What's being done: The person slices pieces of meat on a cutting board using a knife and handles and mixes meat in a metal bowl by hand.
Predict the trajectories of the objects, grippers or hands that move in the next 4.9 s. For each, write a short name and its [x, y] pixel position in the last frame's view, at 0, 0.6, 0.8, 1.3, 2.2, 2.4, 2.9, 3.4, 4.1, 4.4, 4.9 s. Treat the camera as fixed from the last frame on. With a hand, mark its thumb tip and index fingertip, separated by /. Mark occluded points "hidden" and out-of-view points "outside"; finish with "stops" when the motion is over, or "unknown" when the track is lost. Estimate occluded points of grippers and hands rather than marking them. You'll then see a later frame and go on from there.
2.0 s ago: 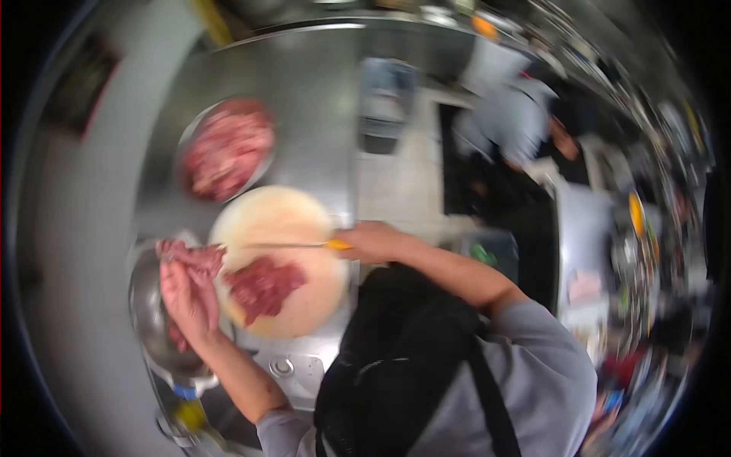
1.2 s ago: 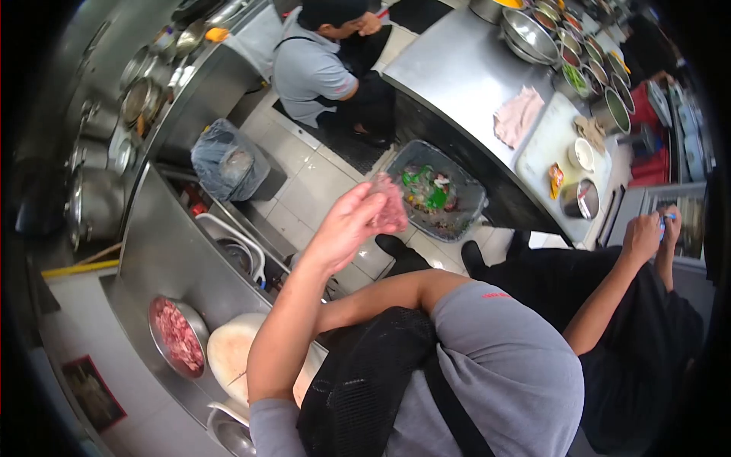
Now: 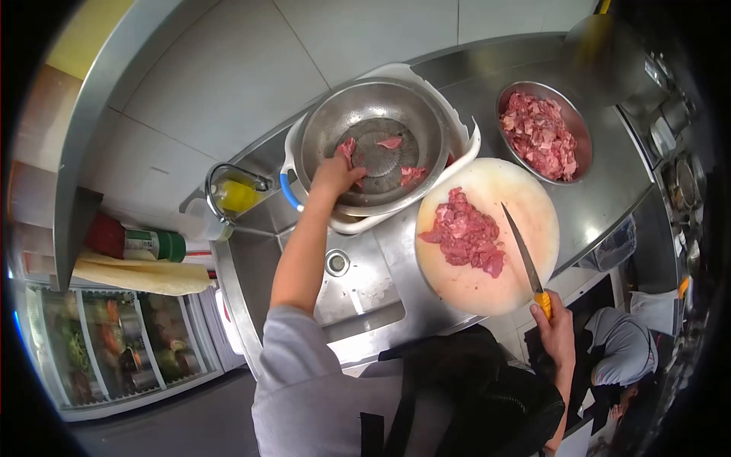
knife with yellow handle: [530, 267] [535, 271] [543, 275] [571, 288] [585, 284] [558, 282] [550, 265] [568, 313] [568, 277] [557, 266] [553, 263]
long strip of raw meat: [347, 158] [407, 147] [478, 161] [522, 241] [530, 233] [532, 233] [534, 230] [546, 217] hidden hidden hidden
small meat scrap: [389, 143] [389, 143] [389, 143] [389, 143] [389, 143] [389, 143] [389, 143] [389, 143] [389, 143] [396, 137] [410, 122]
left hand: [353, 167]/[344, 157] [404, 131]/[406, 120] [481, 150]/[483, 136] [501, 214]/[502, 198] [518, 250]/[517, 236] [514, 258]/[513, 246] [525, 234]/[520, 231] [552, 228]/[554, 215] [361, 163]/[355, 155] [401, 143]/[398, 136] [414, 123]/[406, 108]
right hand: [533, 307]/[541, 294] [538, 312]/[546, 300] [546, 313]/[553, 301] [575, 320]/[580, 310] [585, 315]/[590, 307] [566, 318]/[572, 307] [558, 300]/[566, 298] [578, 347]/[585, 344] [577, 315]/[582, 311] [568, 303]/[573, 299] [564, 304]/[570, 298]

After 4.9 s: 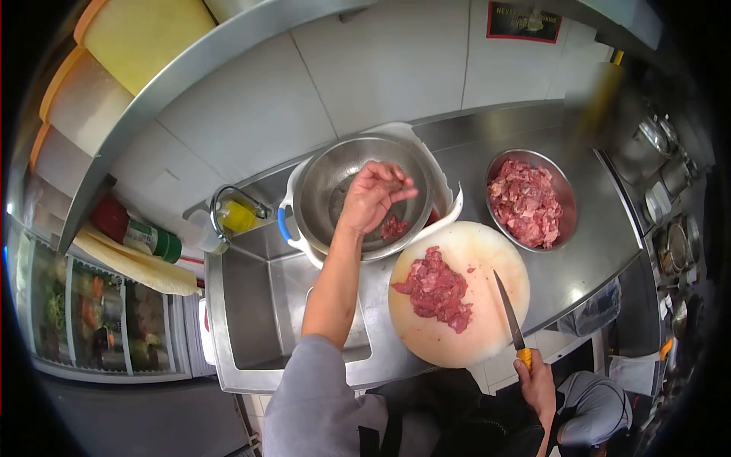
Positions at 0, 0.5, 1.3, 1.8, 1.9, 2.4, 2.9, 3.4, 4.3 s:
knife with yellow handle: [513, 323] [518, 337] [526, 353] [505, 325] [508, 343] [500, 344] [508, 335] [521, 326] [523, 326]
small meat scrap: [391, 183] [459, 224] outside outside hidden hidden hidden hidden hidden
left hand: [393, 184]/[388, 171] [449, 221]/[451, 170] [555, 451]/outside outside outside [459, 200]/[457, 176] [359, 217]/[356, 208] [368, 208]/[364, 209] [380, 213]/[379, 212]
right hand: [518, 362]/[526, 357] [518, 376]/[527, 368] [522, 387]/[530, 383] [490, 372]/[499, 360] [491, 383]/[501, 369] [493, 380]/[500, 371] [506, 369]/[513, 363] [521, 358]/[527, 354] [524, 358]/[529, 354]

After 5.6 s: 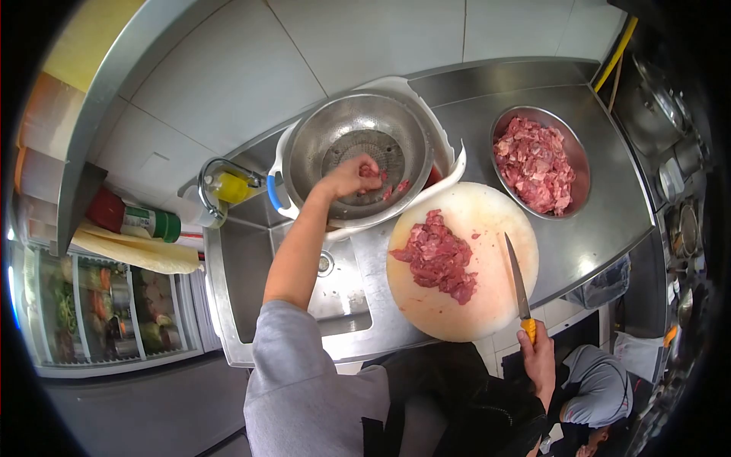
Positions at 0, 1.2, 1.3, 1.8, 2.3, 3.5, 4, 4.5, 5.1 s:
knife with yellow handle: [521, 294] [520, 292] [522, 287] [505, 267] [515, 273] [602, 179] stops
handful of small meat bits: [372, 174] [401, 184] [398, 183] [422, 116] [552, 157] hidden hidden hidden hidden
left hand: [378, 177]/[375, 171] [399, 182]/[404, 177] [394, 188]/[398, 183] [419, 103]/[421, 98] [548, 159]/[550, 145] [580, 191]/[572, 162] [528, 149]/[501, 133] [545, 154]/[527, 140] [555, 156]/[551, 148]
right hand: [522, 332]/[529, 325] [521, 331]/[530, 321] [524, 326]/[533, 316] [511, 311]/[528, 290] [535, 306]/[541, 281] [583, 193]/[589, 195] stops

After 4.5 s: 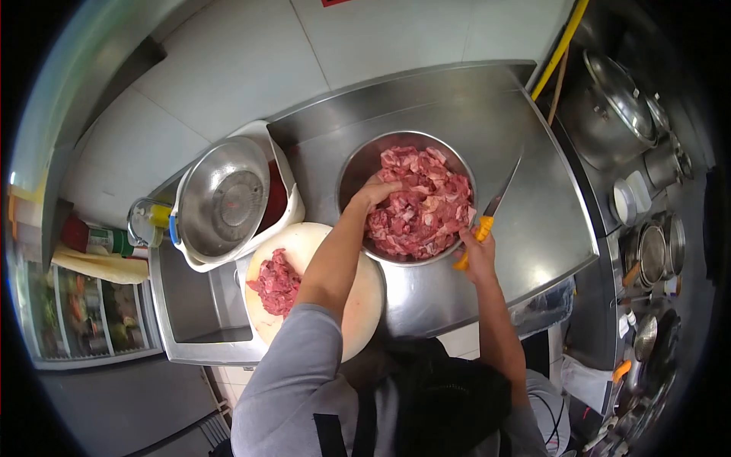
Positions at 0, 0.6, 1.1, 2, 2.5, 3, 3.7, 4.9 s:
knife with yellow handle: [492, 207] [492, 207] [490, 206] [492, 210] [446, 296] [413, 332] [409, 321] [393, 344]
dark red chunk of meat: hidden hidden hidden [323, 246] [352, 299] [350, 305] [348, 300] [343, 304]
left hand: [409, 185]/[401, 167] [412, 190]/[413, 179] [414, 209]/[419, 186] [326, 251]/[319, 231] [339, 294]/[338, 278] [348, 316]/[342, 308] [351, 303]/[347, 299] [350, 325]/[350, 320]
right hand: [462, 227]/[471, 230] [464, 225]/[472, 227] [463, 226]/[472, 227] [468, 232]/[472, 230] [437, 331]/[447, 331] [417, 364]/[432, 359] [424, 354]/[439, 345] [417, 370]/[431, 362]

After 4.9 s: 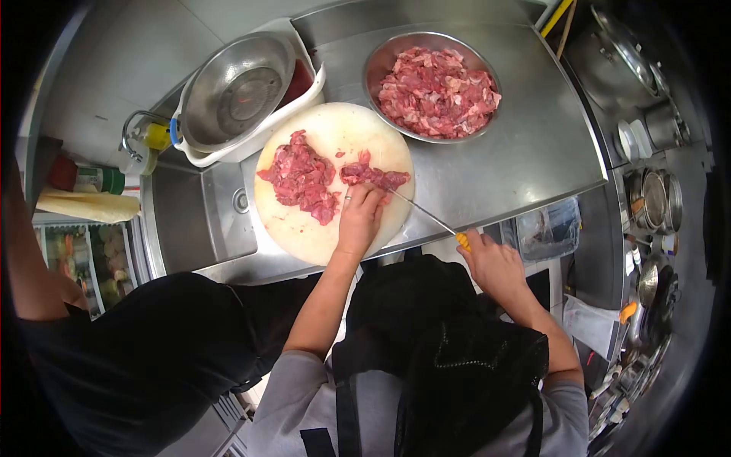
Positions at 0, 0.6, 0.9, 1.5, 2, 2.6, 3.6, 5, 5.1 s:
knife with yellow handle: [434, 218] [431, 206] [423, 200] [414, 195] [420, 193] [436, 202] [427, 191] [423, 202] [431, 206]
dark red chunk of meat: [375, 177] [372, 175] [372, 174] [369, 173] [365, 178] [364, 179] [361, 182] [357, 194] [356, 197]
left hand: [381, 204]/[383, 195] [379, 201]/[380, 192] [377, 202]/[378, 192] [374, 202]/[375, 192] [366, 215]/[366, 204] [359, 222]/[359, 209] [353, 228]/[350, 220] [365, 195]/[363, 193] [362, 200]/[360, 197]
right hand: [463, 248]/[477, 240] [472, 238]/[469, 216] [452, 231]/[462, 222] [448, 223]/[459, 215] [454, 220]/[466, 211] [461, 223]/[471, 214] [458, 212]/[467, 199] [453, 227]/[465, 218] [465, 233]/[476, 223]

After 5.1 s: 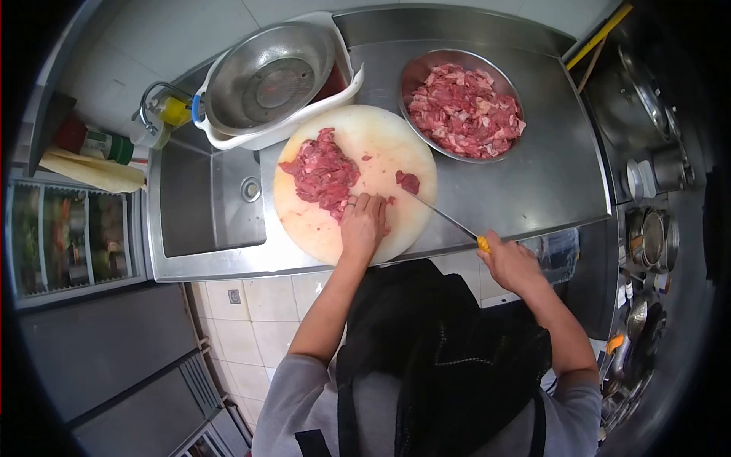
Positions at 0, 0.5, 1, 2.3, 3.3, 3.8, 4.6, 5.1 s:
knife with yellow handle: [451, 221] [477, 215] [522, 226] [468, 221] [539, 206] [532, 126] [534, 133] [523, 153]
pink chunk of meat: hidden hidden hidden hidden hidden hidden [466, 107] [414, 159]
left hand: [384, 206]/[383, 202] [387, 201]/[386, 200] [425, 125]/[424, 107] [343, 196]/[328, 173] [433, 106]/[427, 88] [446, 106]/[437, 95] [462, 106]/[470, 87] [422, 155]/[414, 154]
right hand: [481, 250]/[491, 242] [498, 253]/[506, 243] [529, 263]/[536, 260] [490, 254]/[497, 243] [531, 232]/[530, 240] [521, 143]/[517, 144] [520, 152]/[516, 151] [509, 176]/[505, 173]

